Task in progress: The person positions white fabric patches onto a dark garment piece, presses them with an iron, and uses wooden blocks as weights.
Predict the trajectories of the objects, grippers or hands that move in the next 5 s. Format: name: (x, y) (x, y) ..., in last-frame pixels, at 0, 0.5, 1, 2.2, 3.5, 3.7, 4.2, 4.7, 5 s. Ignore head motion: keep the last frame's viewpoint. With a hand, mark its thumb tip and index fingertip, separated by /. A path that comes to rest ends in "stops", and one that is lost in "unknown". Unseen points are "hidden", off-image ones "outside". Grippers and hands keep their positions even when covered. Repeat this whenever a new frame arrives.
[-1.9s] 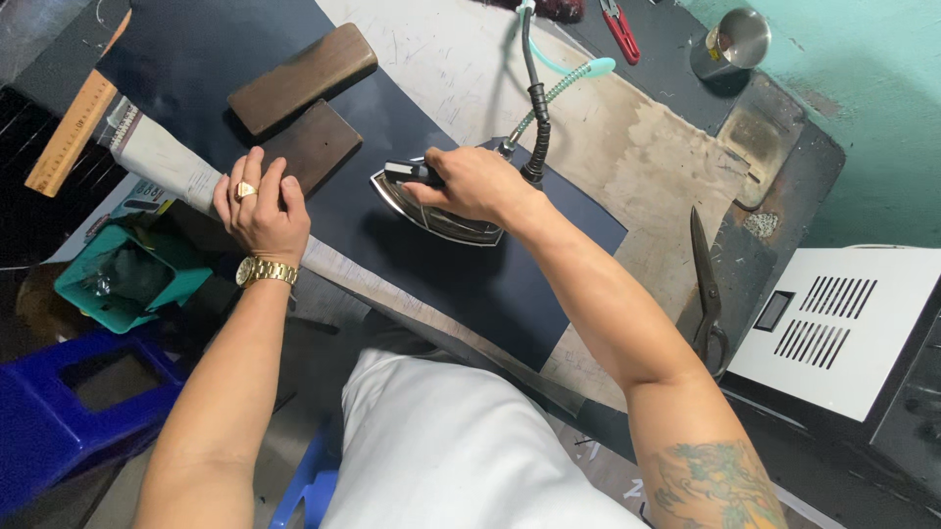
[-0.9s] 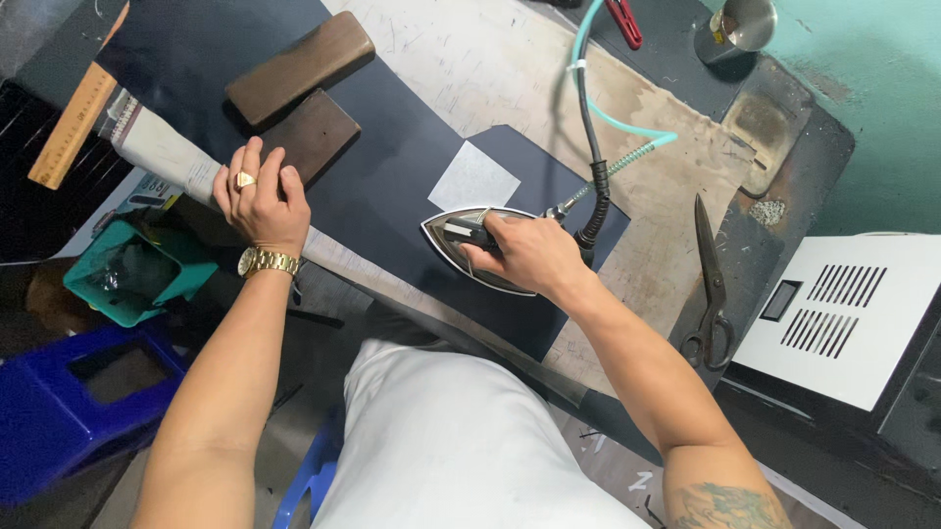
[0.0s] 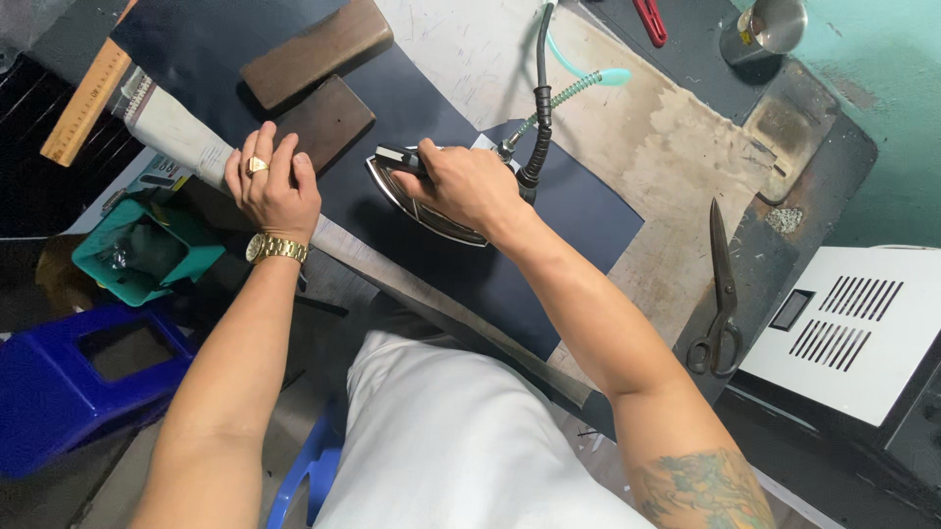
steam iron: (441, 198) (453, 205) (454, 209) (523, 204) (546, 208) (578, 211) (800, 172) stops
long brown wooden block: (316, 53) (316, 53) (316, 53) (316, 53) (316, 53) (316, 53) (316, 53) (331, 53) outside
wide dark brown wooden block: (322, 126) (322, 126) (322, 126) (322, 126) (381, 174) (481, 252) (530, 100) (549, 7) (549, 7)
left hand: (299, 153)/(295, 137) (299, 153)/(295, 136) (299, 154)/(296, 138) (302, 153)/(297, 137) (370, 210)/(370, 179) (450, 274)/(475, 251) (506, 123)/(533, 94) (351, 68)/(352, 19) (462, 32)/(483, 4)
right hand: (401, 178)/(434, 168) (413, 191)/(447, 181) (419, 197)/(450, 185) (499, 173)/(536, 183) (551, 169)/(572, 197) (593, 173)/(613, 196) (837, 126)/(837, 171) (754, 154)/(758, 157) (592, 193)/(622, 180)

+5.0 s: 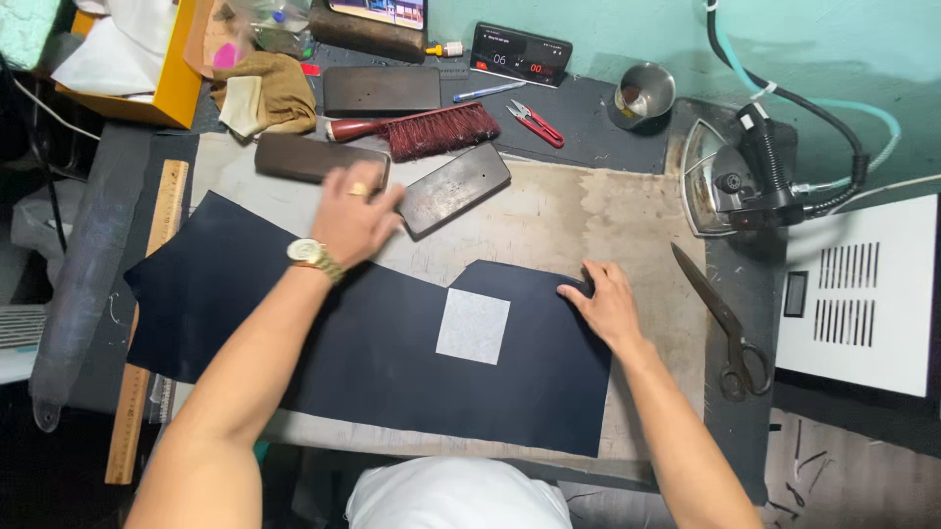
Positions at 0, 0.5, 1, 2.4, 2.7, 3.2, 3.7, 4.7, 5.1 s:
dark navy garment piece: (375, 345) (369, 350) (416, 275) (405, 299) stops
left hand: (398, 222)/(405, 195) (337, 274)/(340, 233) (121, 226)/(151, 211) (493, 347)/(507, 333) (503, 333)/(511, 322) (517, 317)/(522, 306) (530, 312)/(537, 299) (298, 310)/(295, 304) (262, 302)/(267, 298)
right hand: (565, 290)/(585, 265) (614, 338)/(617, 330) (782, 377)/(777, 378) (520, 339)/(530, 322) (606, 355)/(619, 346) (629, 361)/(640, 355) (649, 360)/(656, 354) (607, 342)/(625, 331) (605, 335)/(625, 326)

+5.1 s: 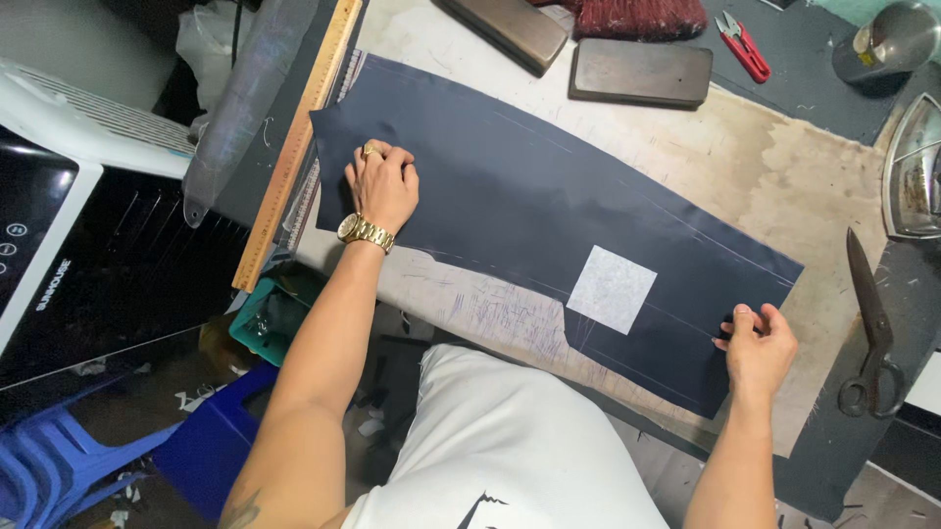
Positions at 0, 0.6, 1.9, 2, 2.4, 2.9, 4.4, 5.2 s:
left hand: (406, 168)/(410, 166) (483, 231)/(495, 226) (514, 261)/(532, 257) (516, 261)/(531, 258) (502, 260)/(520, 256) (405, 207)/(427, 198) (409, 190)/(424, 178) (525, 220)/(537, 210)
right hand: (743, 308)/(766, 306) (712, 304)/(729, 297) (630, 300)/(640, 290) (635, 301)/(645, 292) (670, 308)/(683, 301) (693, 323)/(706, 316) (667, 324)/(677, 315) (753, 262)/(759, 255)

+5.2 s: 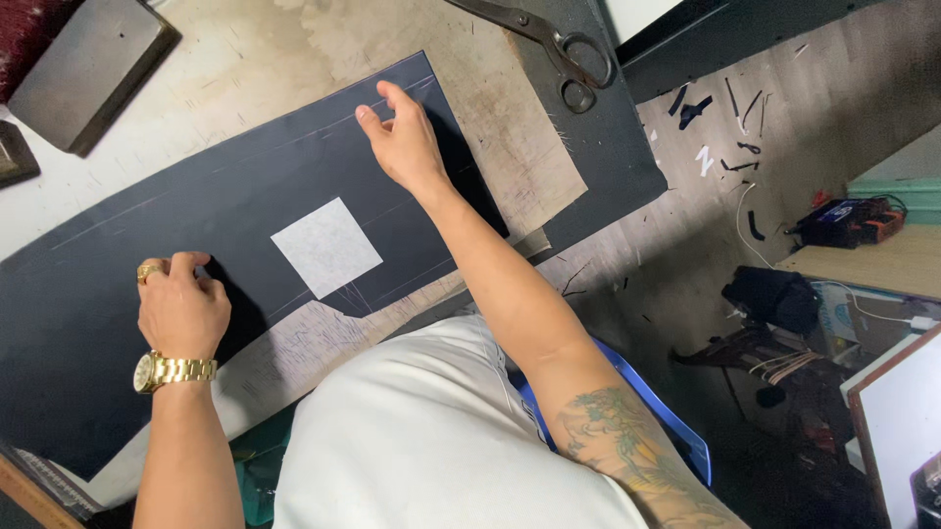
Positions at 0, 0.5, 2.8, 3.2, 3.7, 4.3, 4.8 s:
wide dark brown wooden block: (94, 71) (94, 71) hidden hidden hidden (147, 128) (79, 258)
right hand: (356, 112)/(374, 89) (369, 98)/(383, 76) (296, 256)/(294, 237) (363, 222)/(371, 203) (358, 222)/(371, 205) (435, 230)/(448, 217) (459, 223)/(470, 205)

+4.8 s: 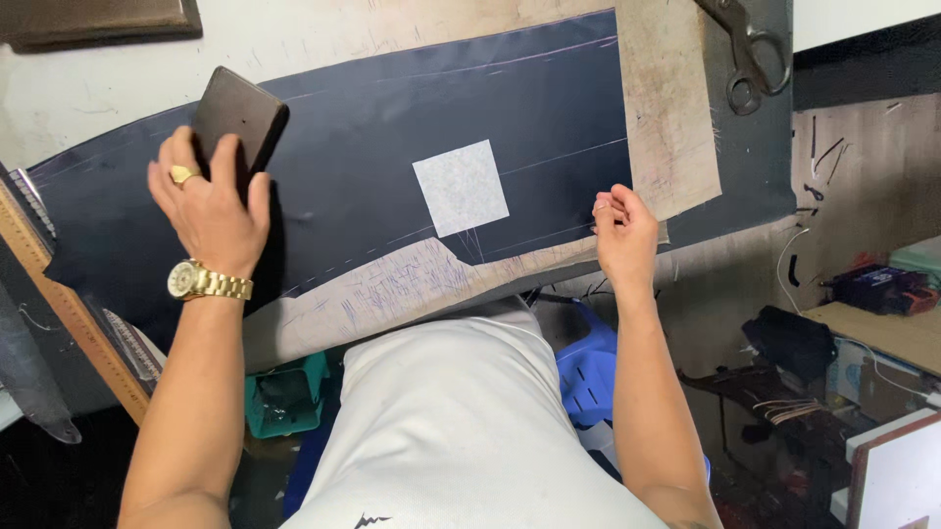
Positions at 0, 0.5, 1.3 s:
left hand: (269, 178)/(238, 140) (422, 130)/(417, 122) (424, 105)/(441, 91)

